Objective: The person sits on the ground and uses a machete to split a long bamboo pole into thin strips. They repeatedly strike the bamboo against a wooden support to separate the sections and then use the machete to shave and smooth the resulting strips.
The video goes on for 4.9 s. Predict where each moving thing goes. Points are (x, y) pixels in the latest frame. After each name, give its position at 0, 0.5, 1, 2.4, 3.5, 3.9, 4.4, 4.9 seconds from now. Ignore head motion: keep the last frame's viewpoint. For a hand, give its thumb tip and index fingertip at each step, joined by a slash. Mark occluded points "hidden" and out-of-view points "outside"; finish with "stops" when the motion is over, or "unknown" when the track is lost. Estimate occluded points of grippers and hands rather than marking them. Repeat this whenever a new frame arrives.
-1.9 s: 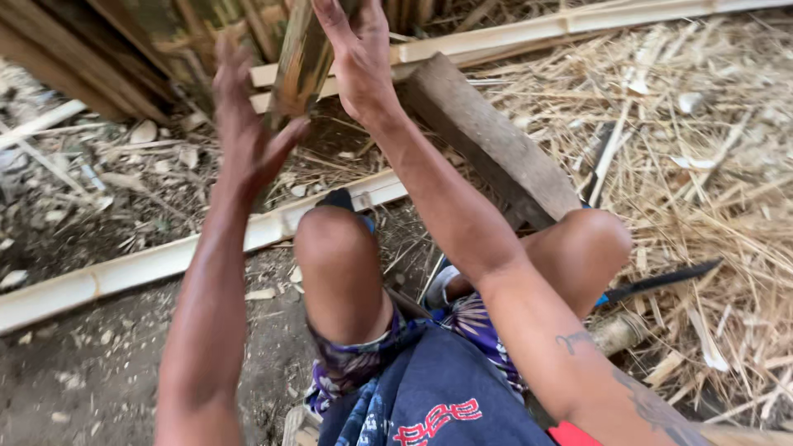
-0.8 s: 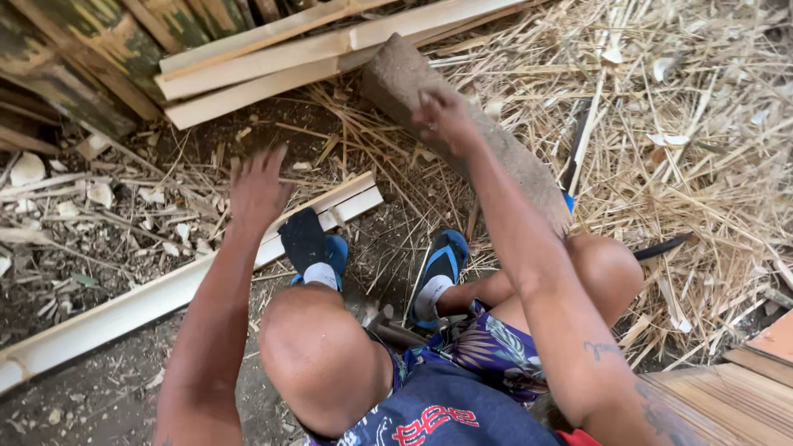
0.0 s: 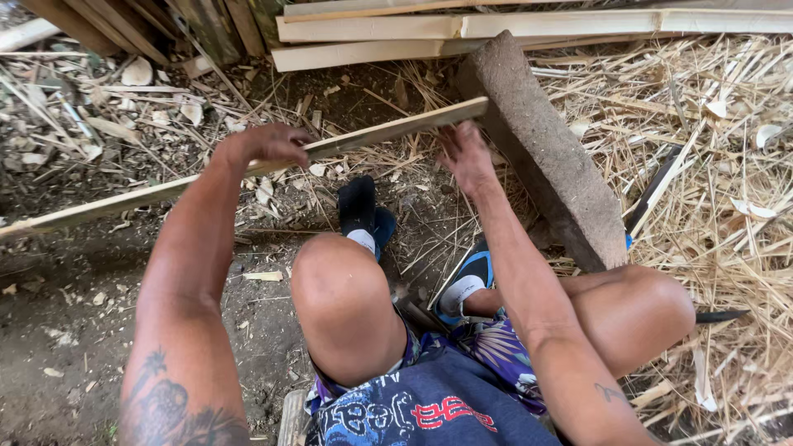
long pale bamboo slat: (204, 182) (202, 183) (230, 150) (132, 215) (231, 194) (160, 103) outside (501, 143)
left hand: (307, 172)/(310, 140) (464, 88)/(430, 67) (415, 70)/(429, 16) (386, 173)/(388, 168) (295, 161)/(280, 131) (310, 117)/(297, 71) outside (420, 162)/(426, 136)
right hand: (467, 127)/(462, 120) (502, 77)/(482, 86) (488, 73)/(486, 72) (596, 73)/(555, 68) (533, 136)/(514, 47) (475, 145)/(492, 93) (451, 125)/(516, 35) (575, 108)/(557, 109)

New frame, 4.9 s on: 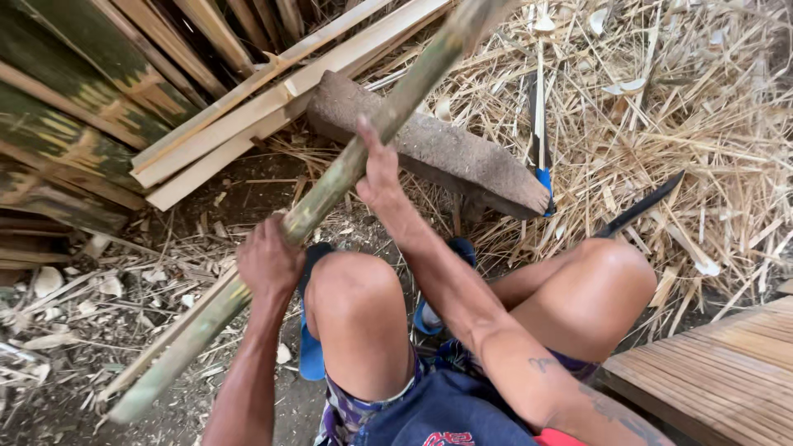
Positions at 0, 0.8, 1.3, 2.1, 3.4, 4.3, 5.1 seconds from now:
long narrow machete with blue handle: (638, 208) (638, 208) (638, 208) (638, 208) (695, 184) outside (582, 224)
broad dark machete with blue handle: (538, 136) (538, 136) (538, 136) (517, 86) (667, 278) stops
long pale bamboo slat: (335, 183) (282, 126) stops
green-skinned bamboo slat: (316, 198) hidden hidden outside stops
left hand: (291, 241)/(279, 219) (346, 132)/(334, 100) (240, 139)/(232, 131) (490, 112)/(486, 95) (538, 122)/(530, 105) (462, 158)/(462, 147) (264, 285)/(264, 281)
right hand: (360, 120)/(366, 120) (459, 81)/(457, 60) (549, 138)/(548, 142) (524, 151)/(537, 123) (590, 220)/(598, 211) (764, 246)/(773, 232) (554, 244)/(559, 238)

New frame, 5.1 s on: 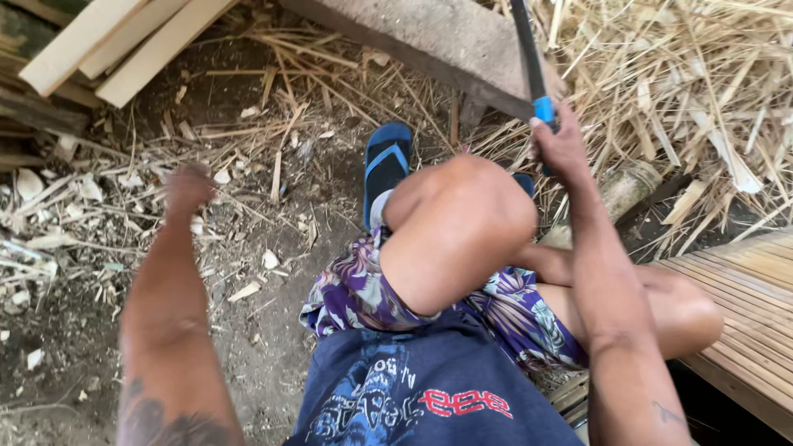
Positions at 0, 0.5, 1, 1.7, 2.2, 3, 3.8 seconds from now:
long narrow machete with blue handle: (532, 62) (511, 20) outside outside outside outside (425, 39)
long pale bamboo slat: (81, 37) (81, 37) outside (422, 8) outside (456, 11) (456, 11)
left hand: (214, 173)/(214, 168) (399, 3)/outside outside (316, 195)/(292, 163) (295, 142)/(287, 99) (333, 297)/(341, 275) (420, 392)/(402, 386)
right hand: (533, 121)/(542, 115) (487, 99)/(491, 97) (488, 80)/(492, 79) (525, 89)/(561, 85) (545, 67)/(574, 62) outside/(584, 9) (456, 93)/(468, 77)

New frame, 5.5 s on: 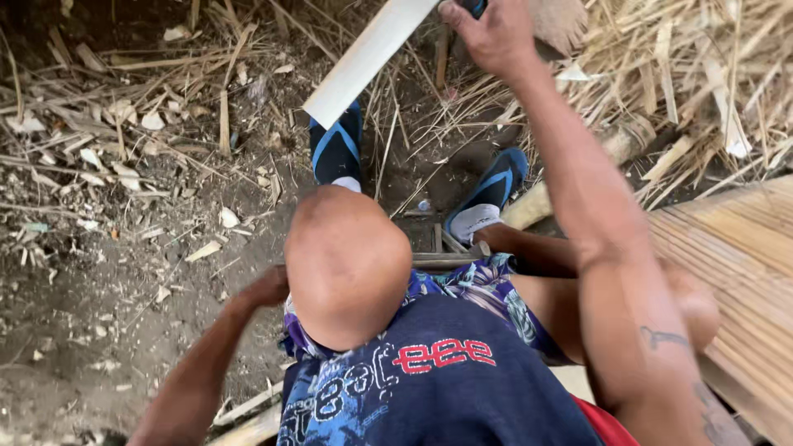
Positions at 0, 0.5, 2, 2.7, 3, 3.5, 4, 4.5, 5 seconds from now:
long narrow machete with blue handle: (471, 6) (550, 25) (752, 163) outside (727, 102) outside outside (403, 8) outside
long pale bamboo slat: (378, 47) outside outside outside outside outside outside outside outside
left hand: (301, 291)/(310, 281) (347, 64)/(324, 28) outside (351, 9)/outside (367, 57)/(348, 36) (369, 71)/(355, 44) (359, 85)/(352, 58) (370, 87)/(357, 66) (354, 104)/(336, 85)
right hand: (447, 9)/outside (508, 70)/(519, 74) (709, 272)/(749, 263) (736, 244)/(785, 241) (671, 170)/(703, 159) (476, 76)/(496, 67) (487, 74)/(505, 69) (450, 105)/(476, 102) (490, 63)/(516, 61)

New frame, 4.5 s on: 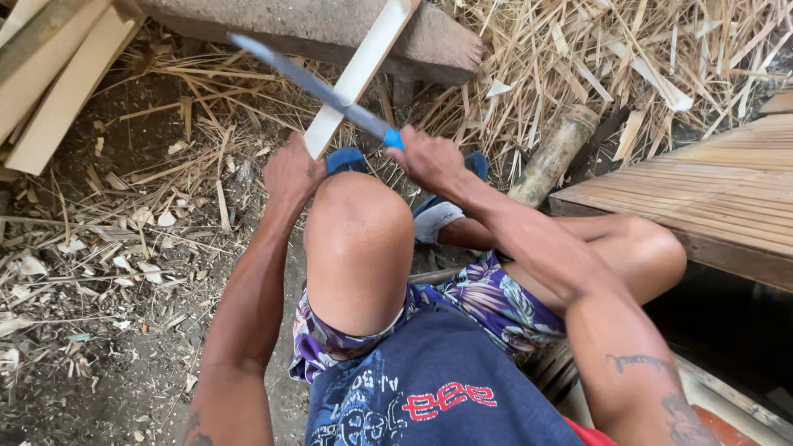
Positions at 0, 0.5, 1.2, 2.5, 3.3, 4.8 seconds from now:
long narrow machete with blue handle: (322, 93) (379, 38) (395, 22) (376, 29) (414, 25) (400, 21)
long pale bamboo slat: (368, 59) (361, 66) (356, 70) (293, 150) (287, 180) (259, 209)
thin pale bamboo sliver: hidden hidden (350, 61) (249, 164) (242, 186) (229, 235)
left hand: (318, 163)/(304, 149) (309, 182)/(290, 170) (298, 199)/(269, 180) (295, 188)/(264, 177) (272, 227)/(245, 219) (240, 257)/(222, 257)
right hand: (392, 155)/(416, 144) (414, 108)/(440, 97) (427, 72)/(451, 73) (400, 89)/(423, 85) (447, 74)/(469, 73) (427, 81)/(449, 72)

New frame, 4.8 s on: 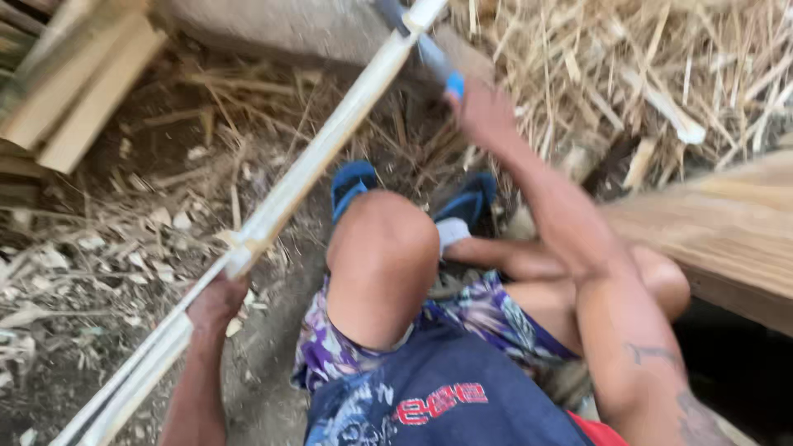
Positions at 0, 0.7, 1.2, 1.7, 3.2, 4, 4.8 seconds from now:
long narrow machete with blue handle: (421, 45) (456, 53) (451, 53) (514, 40) (523, 46) (514, 63) (495, 81)
long pale bamboo slat: (273, 217) (270, 237) (298, 197) (295, 215) (248, 209) stops
thin pale bamboo sliver: (242, 242) (257, 226) (260, 213) (295, 207) (281, 166) (317, 199) (425, 83)
left hand: (251, 264)/(233, 262) (309, 257)/(316, 238) (335, 177)/(314, 155) (265, 264)/(243, 259) (226, 281)/(189, 271) (361, 149)/(367, 135) (421, 13)/outside
right hand: (445, 102)/(466, 95) (472, 100)/(498, 89) (472, 108)/(493, 87) (510, 81)/(530, 92) (521, 77)/(515, 90) (494, 131)/(498, 119) (478, 147)/(469, 156)

